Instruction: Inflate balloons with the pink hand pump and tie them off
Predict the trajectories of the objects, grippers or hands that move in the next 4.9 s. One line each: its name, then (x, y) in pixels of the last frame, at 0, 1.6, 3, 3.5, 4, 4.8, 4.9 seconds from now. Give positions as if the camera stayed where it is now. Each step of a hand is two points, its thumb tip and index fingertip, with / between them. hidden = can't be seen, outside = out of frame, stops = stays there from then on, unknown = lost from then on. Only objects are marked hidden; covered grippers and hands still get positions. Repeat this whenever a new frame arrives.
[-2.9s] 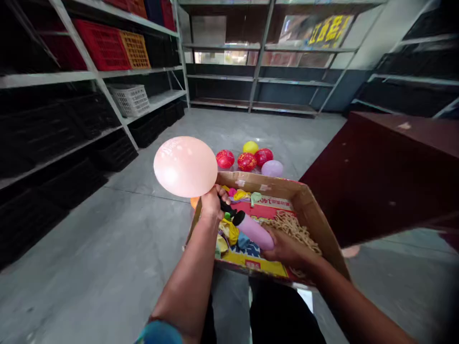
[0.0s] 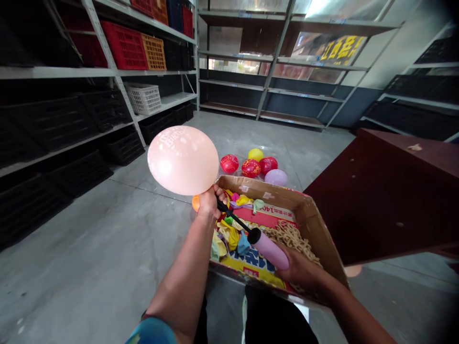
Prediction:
pink hand pump: (265, 246) hidden (257, 237) (254, 236) (247, 230) (251, 235) (245, 228)

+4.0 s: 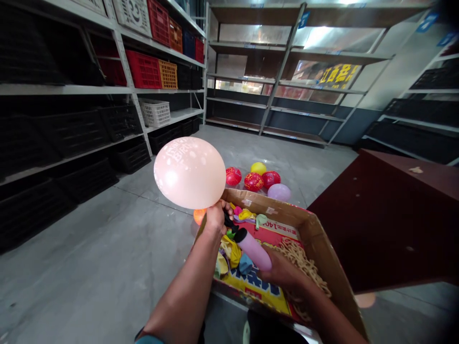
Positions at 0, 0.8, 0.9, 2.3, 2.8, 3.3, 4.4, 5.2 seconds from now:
pale pink printed balloon: (190, 173) (193, 168) (194, 169) (270, 187) (278, 188) (287, 189) (254, 182) (263, 195)
pink hand pump: (250, 247) (255, 252) (248, 244) (260, 284) stops
right hand: (262, 275)/(252, 256) (265, 282)/(256, 260) (256, 275)/(250, 252) (250, 234)/(245, 224) unknown

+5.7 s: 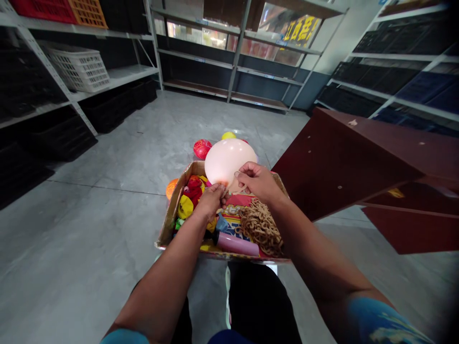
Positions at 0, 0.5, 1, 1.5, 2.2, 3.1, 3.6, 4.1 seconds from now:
pale pink printed balloon: (230, 161) (234, 169) (249, 171) (218, 153) (229, 150) (227, 164) stops
beige rubber band: (232, 184) (234, 186) (225, 187) (218, 188) (216, 191) (216, 188) (219, 188) (221, 188)
left hand: (227, 185)/(226, 191) (232, 191)/(229, 199) (229, 190)/(223, 192) (220, 186)/(219, 186) (212, 188)/(209, 194) (215, 188)/(215, 194) (219, 186)/(221, 192) (218, 187)/(220, 196)
right hand: (235, 174)/(241, 177) (233, 172)/(238, 172) (231, 166)/(227, 178) (211, 189)/(210, 192) (219, 191)/(223, 196) (217, 189)/(217, 189) (226, 187)/(226, 189) (225, 189)/(223, 192)

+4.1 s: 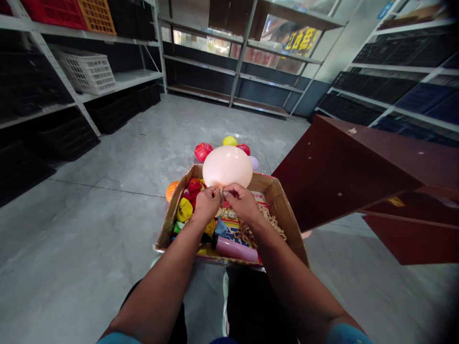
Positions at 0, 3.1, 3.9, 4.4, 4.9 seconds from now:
pale pink printed balloon: (227, 167) (224, 160) (267, 156) (206, 161) (206, 161)
pale yellow balloon: hidden hidden (215, 212) (213, 212) (219, 197)
left hand: (218, 190)/(220, 199) (215, 193)/(215, 191) (196, 186)/(193, 177) (197, 183)/(194, 177) (207, 196)/(208, 184)
right hand: (225, 192)/(223, 196) (216, 191)/(214, 192) (261, 168)/(256, 172) (214, 208)/(213, 204) (226, 192)/(228, 195)

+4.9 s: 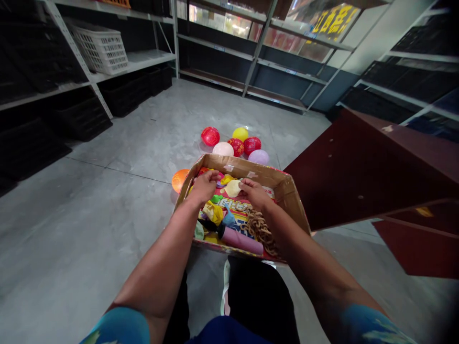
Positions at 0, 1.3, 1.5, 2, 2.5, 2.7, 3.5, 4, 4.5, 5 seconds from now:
pink hand pump: (237, 239) (240, 231) (255, 227) (249, 221) (246, 218) (244, 218) (241, 215) (236, 212) (257, 221) (252, 218)
pale yellow balloon: (232, 188) (197, 172) (182, 173) (191, 174) (198, 178) (196, 180) (200, 181) (197, 178) (186, 167) (210, 177)
left hand: (218, 186)/(220, 173) (211, 166)/(213, 161) (201, 163)/(202, 158) (210, 167)/(210, 162) (220, 171)/(219, 169) (219, 169)/(218, 171) (212, 163)/(211, 178) (206, 163)/(207, 177) (194, 157)/(196, 171) (218, 165)/(217, 180)
right hand: (237, 184)/(239, 187) (254, 244)/(247, 233) (263, 241)/(256, 229) (255, 238)/(254, 226) (251, 236)/(251, 224) (248, 236)/(248, 225) (244, 232)/(243, 221) (238, 236)/(240, 219) (261, 240)/(258, 222) (251, 237)/(250, 218)

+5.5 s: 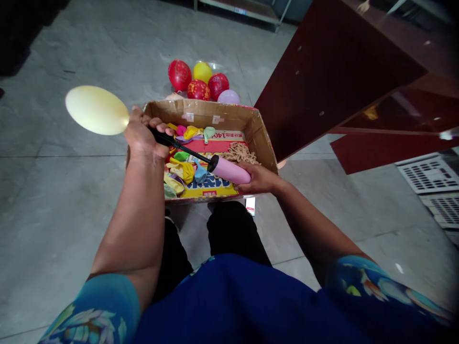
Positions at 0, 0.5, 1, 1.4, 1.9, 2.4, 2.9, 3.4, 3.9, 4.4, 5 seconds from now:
pink hand pump: (224, 169) (202, 159) (216, 169) (197, 160) (214, 169) (196, 160) (214, 169) (196, 161) (219, 168) (197, 159) (207, 163)
pale yellow balloon: (97, 110) (110, 110) (80, 106) (96, 109) (59, 110) (87, 104) (56, 106) (81, 97) (46, 99) (56, 95) (58, 95)
left hand: (135, 104)/(142, 124) (149, 104)/(155, 126) (124, 98)/(134, 122) (140, 103)/(145, 124) (113, 98)/(122, 120) (138, 101)/(145, 124) (117, 98)/(126, 121) (138, 103)/(145, 119) (116, 100)/(128, 117) (125, 99)/(137, 119) (133, 101)/(142, 120)
right hand: (237, 188)/(230, 171) (214, 182)/(211, 165) (225, 187)/(221, 173) (204, 181)/(205, 166) (223, 186)/(220, 174) (204, 183)/(205, 166) (225, 186)/(218, 172) (209, 181)/(207, 167) (230, 182)/(226, 173) (207, 180)/(208, 165) (218, 178)/(216, 167)

